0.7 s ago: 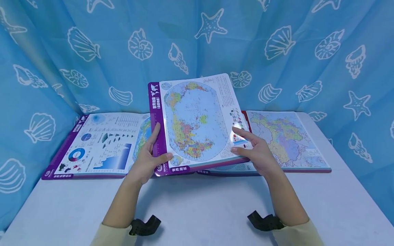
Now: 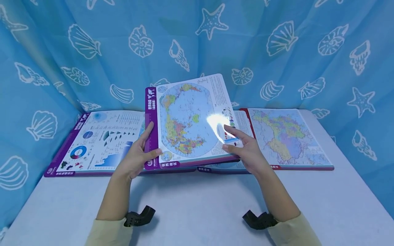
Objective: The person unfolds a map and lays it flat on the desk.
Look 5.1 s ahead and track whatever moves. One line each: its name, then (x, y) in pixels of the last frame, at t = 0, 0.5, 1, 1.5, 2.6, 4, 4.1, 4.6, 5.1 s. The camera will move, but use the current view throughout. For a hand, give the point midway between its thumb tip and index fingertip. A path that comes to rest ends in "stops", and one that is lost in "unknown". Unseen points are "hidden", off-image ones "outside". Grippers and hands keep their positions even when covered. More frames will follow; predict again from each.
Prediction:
left hand: (163, 135) (162, 136) (161, 140) (157, 141) (144, 141) (116, 143) (114, 143) (106, 145) (100, 145)
right hand: (226, 135) (230, 133) (232, 133) (240, 128) (252, 124) (257, 125) (257, 126) (259, 127) (259, 131)

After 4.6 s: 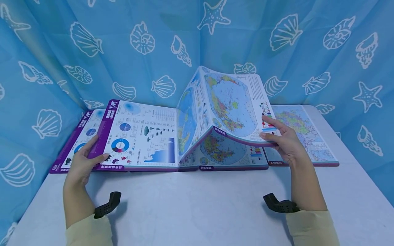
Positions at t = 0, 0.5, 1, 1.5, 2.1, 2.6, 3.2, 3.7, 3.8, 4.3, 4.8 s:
purple-edged folding world map: (191, 123) (192, 124) (190, 126) (189, 127) (189, 126) (178, 129) (170, 133) (167, 135) stops
left hand: (110, 142) (104, 142) (99, 143) (96, 146) (105, 143) (90, 144) (79, 147) (75, 155) (76, 156) stops
right hand: (262, 124) (262, 128) (261, 135) (258, 138) (258, 139) (258, 139) (255, 140) unknown

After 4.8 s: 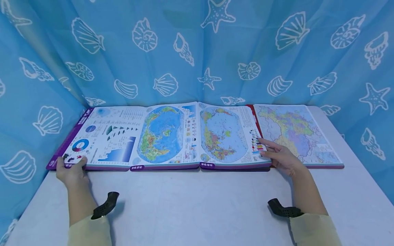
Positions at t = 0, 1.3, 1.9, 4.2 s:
left hand: (80, 156) (79, 155) (79, 155) (67, 156)
right hand: (260, 144) (317, 133) (321, 146) unknown

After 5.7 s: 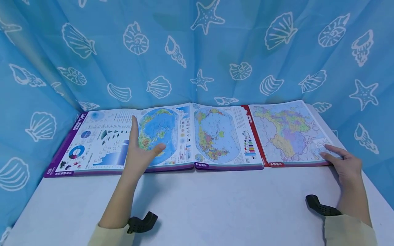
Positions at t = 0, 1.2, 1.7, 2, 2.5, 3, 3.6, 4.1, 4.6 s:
red-edged folding China map: (289, 134) (289, 134) (288, 135) (290, 135) (292, 136) (295, 137) (295, 137) (293, 138) (285, 144)
left hand: (155, 128) (234, 142) (253, 145) (265, 147) (273, 156) (273, 158) (273, 155) (272, 149) (264, 152)
right hand: (320, 146) (320, 146) (320, 146) (321, 147) (326, 149) (330, 151) (331, 150) (324, 155) unknown

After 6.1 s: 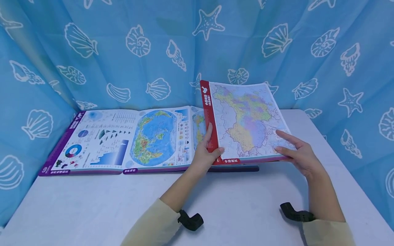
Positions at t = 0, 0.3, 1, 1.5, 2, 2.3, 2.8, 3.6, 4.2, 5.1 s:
red-edged folding China map: (244, 123) (232, 122) (203, 122) (199, 118) (199, 114) (196, 113) (196, 113) (198, 109) (199, 102) (209, 99)
left hand: (219, 134) (205, 134) (173, 135) (164, 132) (159, 130) (154, 129) (147, 129) (129, 126) (108, 128) (107, 128)
right hand: (275, 137) (264, 136) (235, 136) (233, 133) (237, 131) (239, 130) (244, 129) (252, 126) (267, 122) (291, 117)

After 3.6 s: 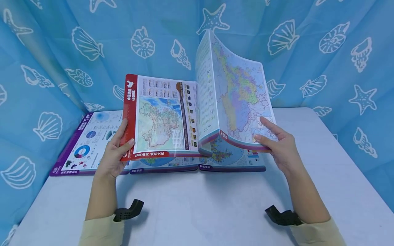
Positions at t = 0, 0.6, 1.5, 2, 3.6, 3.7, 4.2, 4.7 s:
red-edged folding China map: (203, 109) (203, 103) (214, 99) (219, 103) (198, 126) (198, 126) (196, 127) (196, 128)
left hand: (135, 127) (114, 129) (114, 129) (113, 131) (96, 120) (96, 122) (99, 129) (101, 138)
right hand: (258, 125) (273, 121) (298, 116) (311, 112) (281, 128) (281, 128) (278, 133) (277, 136)

